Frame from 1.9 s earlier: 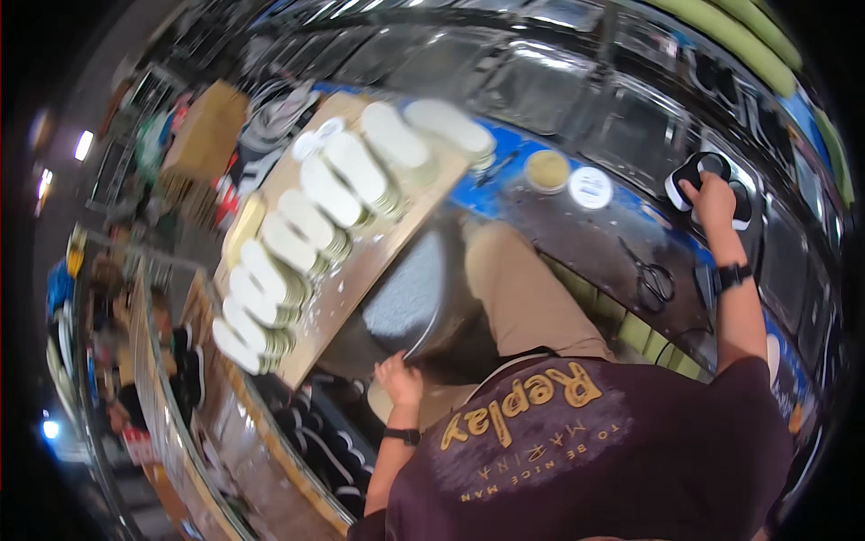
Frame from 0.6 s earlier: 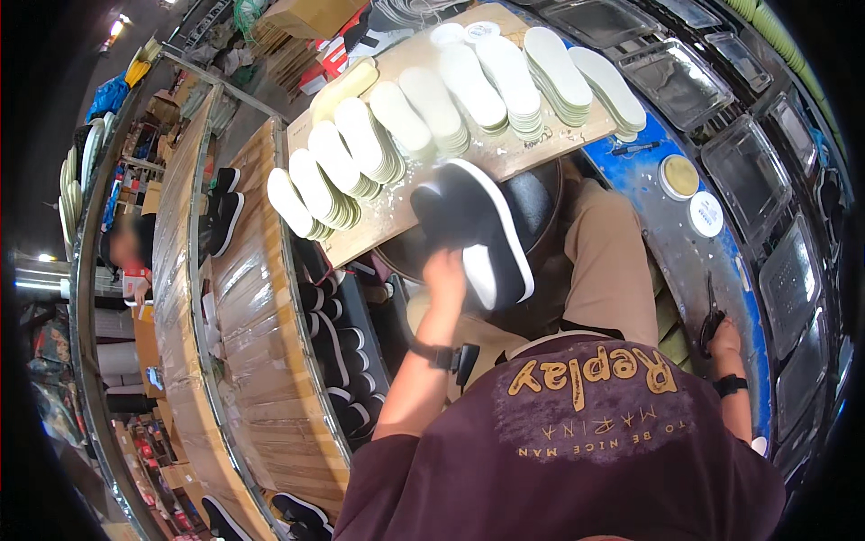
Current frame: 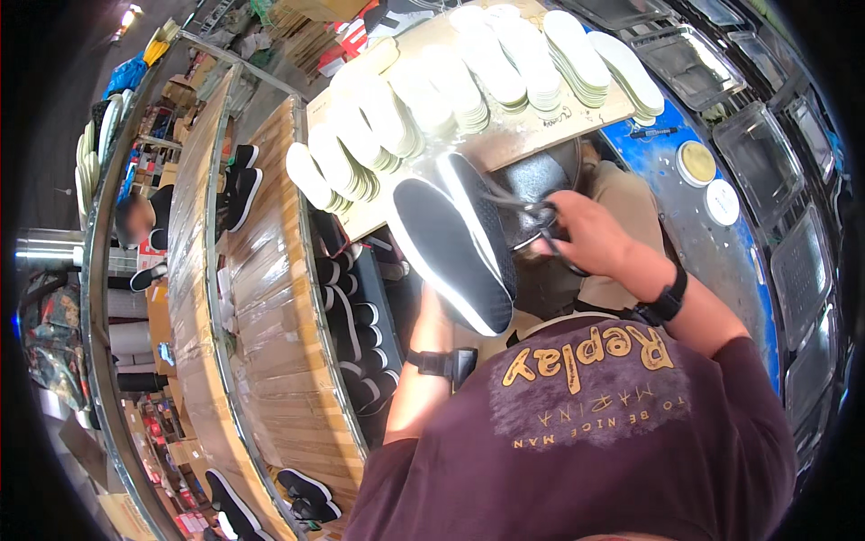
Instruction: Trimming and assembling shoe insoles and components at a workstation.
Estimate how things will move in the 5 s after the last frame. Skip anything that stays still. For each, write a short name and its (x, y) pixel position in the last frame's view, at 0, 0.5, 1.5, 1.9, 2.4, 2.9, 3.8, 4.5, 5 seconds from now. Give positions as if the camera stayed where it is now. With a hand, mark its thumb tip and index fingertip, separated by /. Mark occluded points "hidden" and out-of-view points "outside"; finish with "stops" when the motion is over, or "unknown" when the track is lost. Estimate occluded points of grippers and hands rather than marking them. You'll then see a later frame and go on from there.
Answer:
pair of black slip-on shoes: (456, 246) (458, 264) (487, 209) (487, 209) (487, 209) (487, 209) (482, 198) (474, 198) (337, 229)
white and green insole: (420, 97) (420, 97) (420, 97) (416, 93) (401, 109) (425, 273) (475, 219) (484, 212) (375, 256)
white and green insole: (456, 84) (456, 84) (456, 84) (456, 81) (457, 86) (585, 196) (522, 209) (536, 225) hidden
left hand: (477, 236)/(481, 231) (458, 255)/(471, 252) (442, 162)/(439, 162) (452, 130)/(436, 116) (359, 136)/(358, 128) (363, 287)/(369, 289) (474, 251)/(475, 243) (495, 209)/(485, 215) (329, 252)/(327, 256)
right hand: (536, 247)/(550, 210) (531, 232)/(555, 215) (683, 224)/(682, 214) (466, 116)/(466, 106) (462, 94)/(462, 94) (607, 158)/(604, 156) (529, 249)/(537, 244) (518, 225)/(515, 222) (643, 214)/(638, 209)

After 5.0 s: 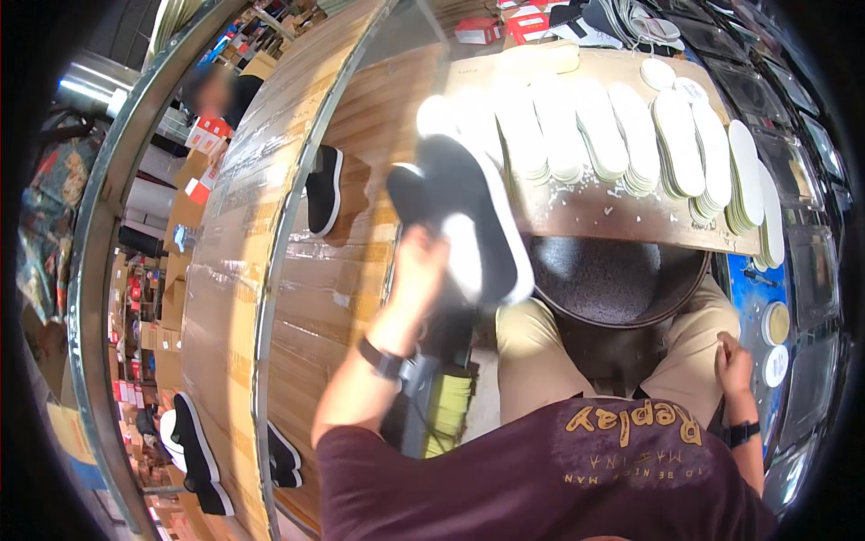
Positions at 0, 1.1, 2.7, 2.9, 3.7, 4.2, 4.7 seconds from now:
pair of black slip-on shoes: (462, 219) (479, 278) (595, 275) (590, 276) (591, 270) (594, 273) (462, 262)
round yellow sponge: (777, 323) (777, 323) (771, 312) (770, 312) (625, 287) (625, 287) (667, 332)
left hand: (444, 239)/(440, 243) (469, 275)/(461, 287) (578, 264)/(576, 271) (581, 265)/(571, 274) (587, 266)/(575, 271) (591, 268)/(580, 271) (457, 242)/(452, 252)
right hand: (724, 347)/(722, 340) (714, 358)/(717, 335) (764, 318)/(764, 311) (764, 319)/(762, 315) (615, 308)/(615, 305) (615, 308)/(618, 305) (675, 348)/(678, 345)

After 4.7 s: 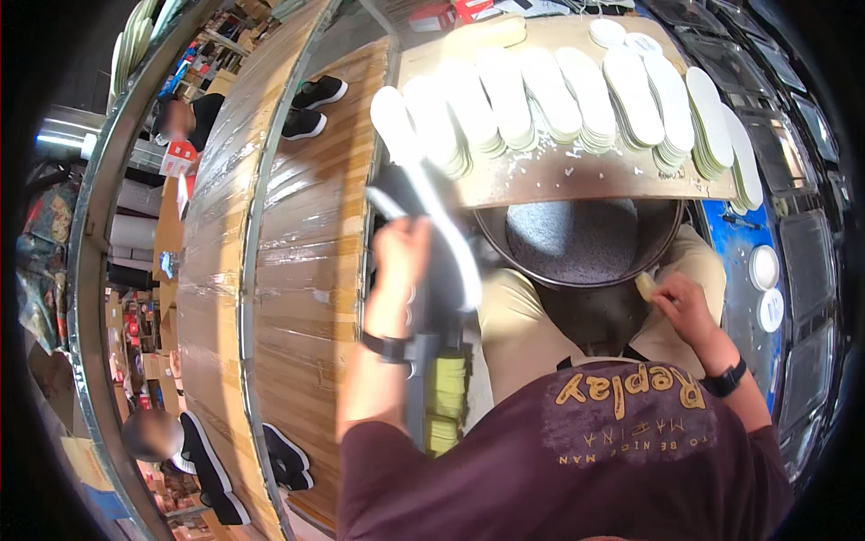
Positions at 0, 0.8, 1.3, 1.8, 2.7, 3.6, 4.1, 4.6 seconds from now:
pair of black slip-on shoes: (426, 237) (297, 187) (297, 187) hidden hidden hidden hidden hidden
round yellow sponge: (646, 285) (791, 266) (756, 256) (765, 265) stops
stack of green and white insoles: hidden hidden hidden hidden hidden (642, 249) (561, 243) (579, 224)
stack of green and white insoles: hidden hidden hidden hidden hidden (611, 286) (587, 255) (593, 246)
left hand: (423, 220)/(421, 231) (547, 293)/(557, 278) (543, 296)/(552, 276) (580, 289)/(568, 269) (533, 268)/(526, 242) (608, 309)/(596, 271) (534, 250)/(525, 231) (568, 284)/(535, 225)
right hand: (657, 301)/(660, 297) (785, 282)/(786, 279) (748, 266)/(746, 261) unknown

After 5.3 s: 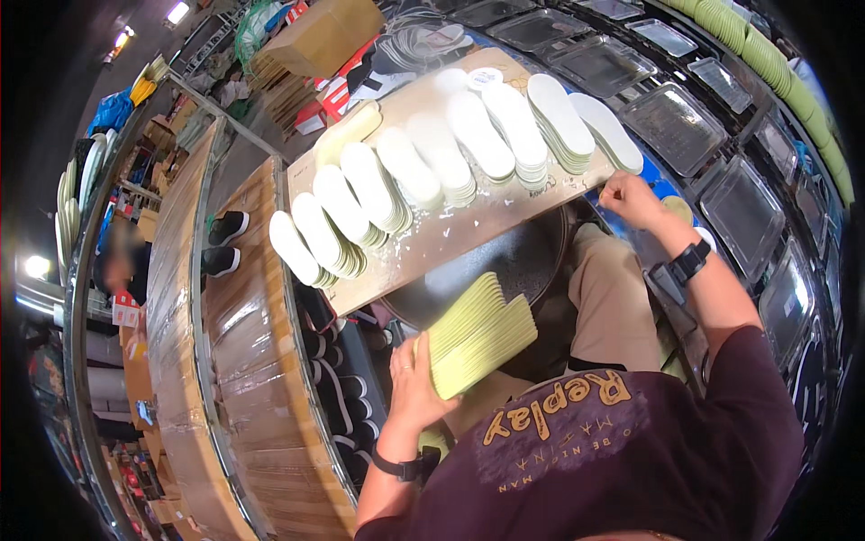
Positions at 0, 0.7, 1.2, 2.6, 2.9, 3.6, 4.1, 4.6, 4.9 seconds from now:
stack of green and white insoles: (462, 319) (465, 287) (535, 279) (459, 303) (457, 300) (454, 306) (410, 228) (402, 153) (402, 155)
stack of green and white insoles: (487, 348) (485, 314) (541, 314) (483, 276) (482, 278) (490, 268) (471, 200) (433, 136) (431, 139)
thin rubber band: (599, 195) (702, 196) hidden hidden hidden hidden hidden hidden hidden
left hand: (457, 393)/(425, 333) (456, 367)/(424, 302) (495, 362)/(491, 288) (451, 311)/(431, 299) (508, 343)/(449, 308) (468, 334)/(458, 315) (430, 267)/(423, 253) (413, 174)/(414, 172) (409, 176)/(406, 173)
right hand: (604, 201)/(610, 201) (705, 200)/(710, 207) (767, 480)/(765, 482) (506, 326)/(511, 274) (499, 324)/(509, 272) (528, 303)/(517, 279) (497, 241)/(503, 217) (449, 153)/(458, 149) (450, 158)/(458, 151)

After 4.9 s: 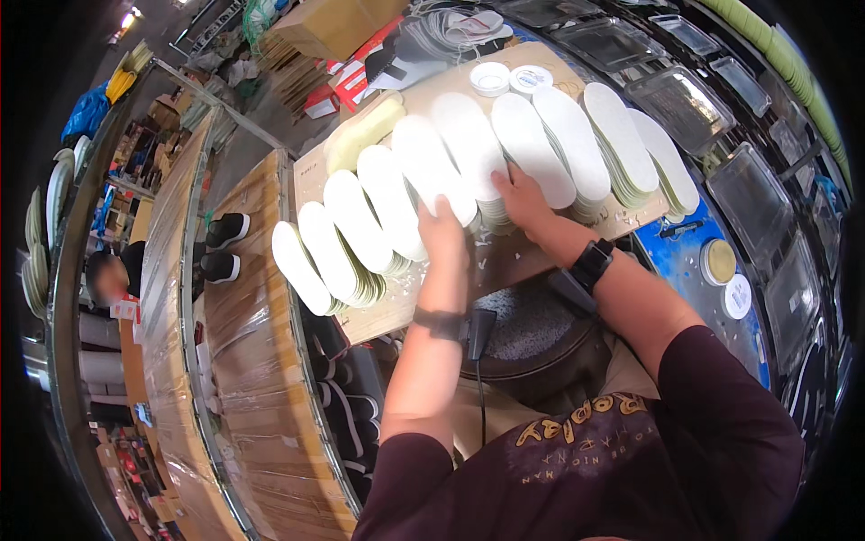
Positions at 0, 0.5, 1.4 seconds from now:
left hand: (440, 196)/(435, 188) (474, 241)/(434, 210) (500, 379)/(503, 356)
right hand: (492, 179)/(498, 166) (530, 227)/(521, 194) (789, 427)/(799, 413)

